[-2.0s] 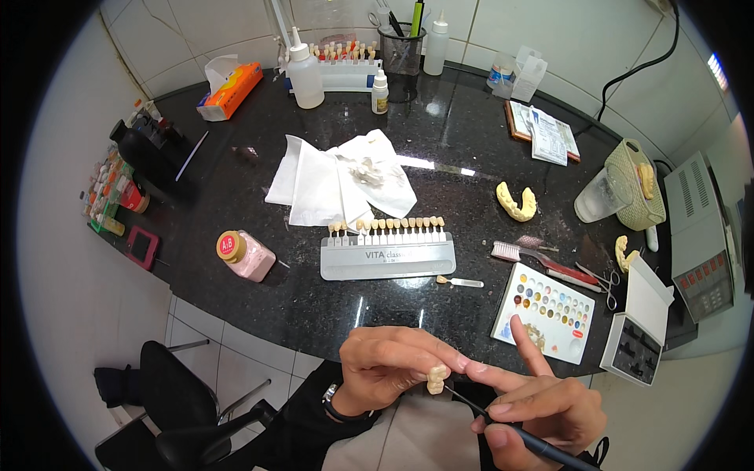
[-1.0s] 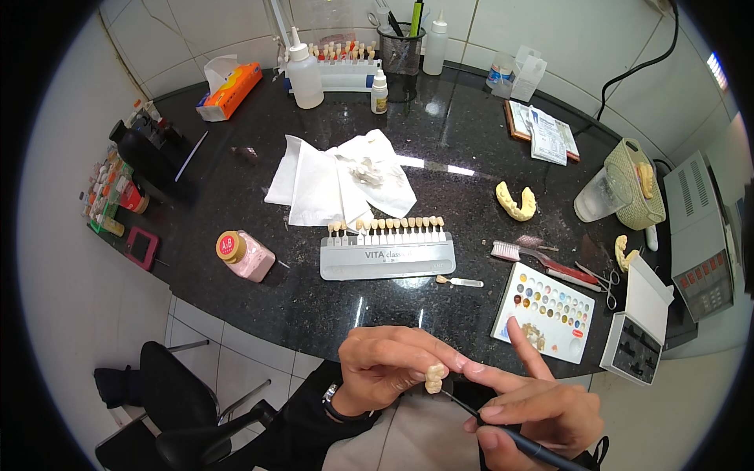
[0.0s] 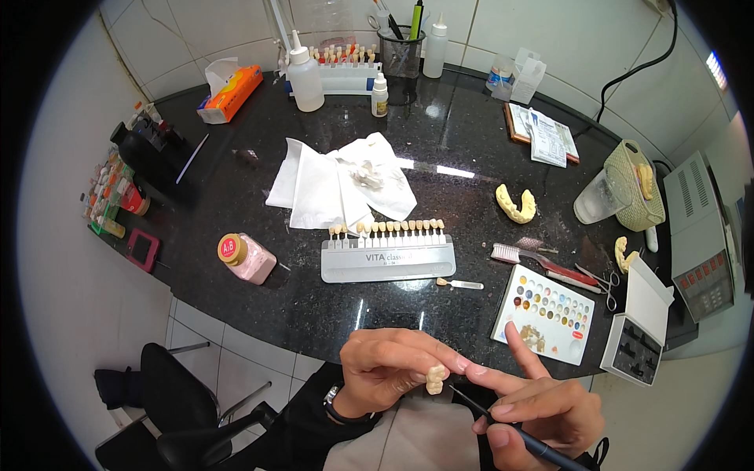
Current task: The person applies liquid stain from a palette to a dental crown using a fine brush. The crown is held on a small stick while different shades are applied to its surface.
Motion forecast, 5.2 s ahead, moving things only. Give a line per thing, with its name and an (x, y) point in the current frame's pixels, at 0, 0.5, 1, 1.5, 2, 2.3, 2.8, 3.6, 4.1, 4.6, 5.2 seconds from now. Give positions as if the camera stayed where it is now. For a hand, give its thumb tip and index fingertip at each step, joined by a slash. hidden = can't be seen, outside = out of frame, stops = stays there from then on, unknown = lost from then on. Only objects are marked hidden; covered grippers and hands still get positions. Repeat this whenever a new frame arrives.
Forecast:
dental crown on a small stick: (436, 380) (434, 379) (432, 378) (431, 379) (440, 380) (442, 369) (445, 361) (445, 351) (445, 351) (443, 350) (440, 339)
fine black brush: (520, 433) (515, 433) (509, 436) (524, 432) (510, 444) (540, 424) (532, 407) (519, 413) (518, 412) (516, 412) (516, 420)
right hand: (495, 430)/(512, 418) (488, 431)/(507, 415) (480, 432)/(504, 419) (495, 427)/(516, 412) (477, 449)/(509, 416) (517, 427)/(546, 395) (523, 401)/(539, 374) (492, 413)/(521, 395) (488, 403)/(519, 384) (488, 402)/(516, 388) (474, 411)/(502, 392)

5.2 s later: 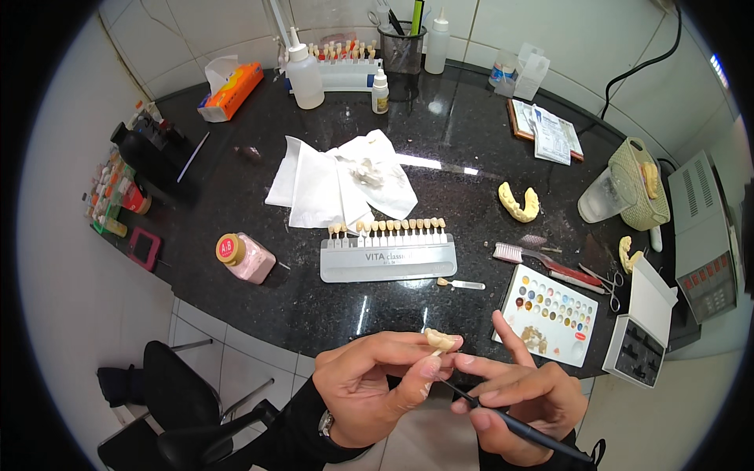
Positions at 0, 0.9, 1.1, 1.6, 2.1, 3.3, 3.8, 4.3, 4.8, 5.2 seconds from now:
dental crown on a small stick: (441, 341) (462, 374) stops
fine black brush: (515, 425) (545, 435) (542, 428) (547, 423) (544, 421) (529, 429) stops
left hand: (434, 359)/(427, 348) (438, 369)/(461, 362) (431, 367)/(456, 359) (434, 367)/(457, 359) (449, 368)/(440, 359) (437, 367)/(446, 358) (436, 364)/(450, 354) (437, 364)/(450, 353) (435, 367)/(450, 352) (441, 364)/(441, 355)
right hand: (473, 416)/(502, 397) (519, 436)/(548, 419) (511, 427)/(543, 411) (520, 421)/(548, 408) (517, 417)/(543, 408) (492, 418)/(523, 404) (493, 414)/(521, 404) (501, 417)/(528, 408) stops

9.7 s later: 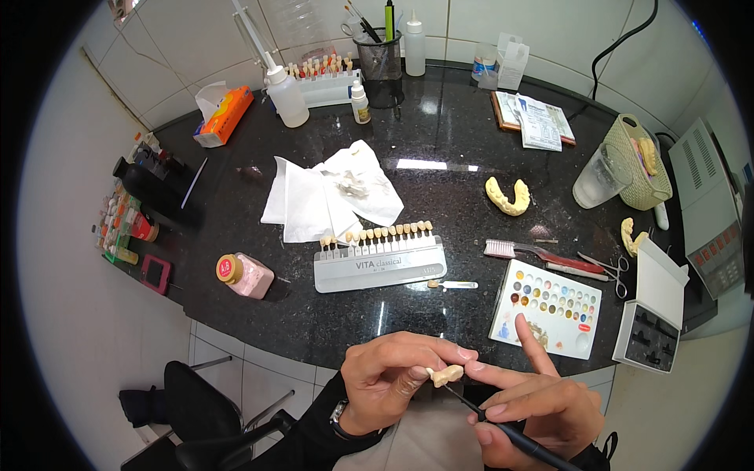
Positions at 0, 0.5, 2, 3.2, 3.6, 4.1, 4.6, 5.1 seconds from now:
dental crown on a small stick: (447, 376) (445, 374) hidden hidden hidden (447, 345) (450, 328) (446, 326)
fine black brush: (509, 432) (509, 431) (512, 430) (517, 427) (516, 429) (526, 428) (489, 418) (501, 414)
right hand: (480, 416)/(501, 409) (480, 416)/(502, 409) (483, 412)/(504, 406) (481, 415)/(506, 399) (481, 415)/(506, 399) (486, 406)/(508, 402) (459, 401)/(481, 393) (471, 398)/(491, 391)

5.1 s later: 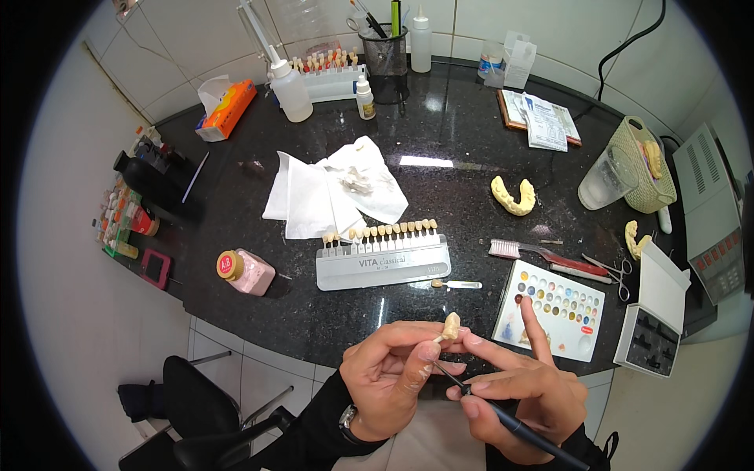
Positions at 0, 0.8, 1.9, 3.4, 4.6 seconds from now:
dental crown on a small stick: (450, 327) (455, 364) hidden (452, 331) (452, 329)
fine black brush: (504, 418) (520, 429) (526, 428) (519, 428) (540, 413)
left hand: (426, 345)/(438, 325) (428, 360)/(446, 346) unknown
right hand: (475, 401)/(494, 394) (484, 411)/(510, 404) (491, 413)/(517, 397) (491, 433)/(499, 411) (458, 432)/(520, 432)

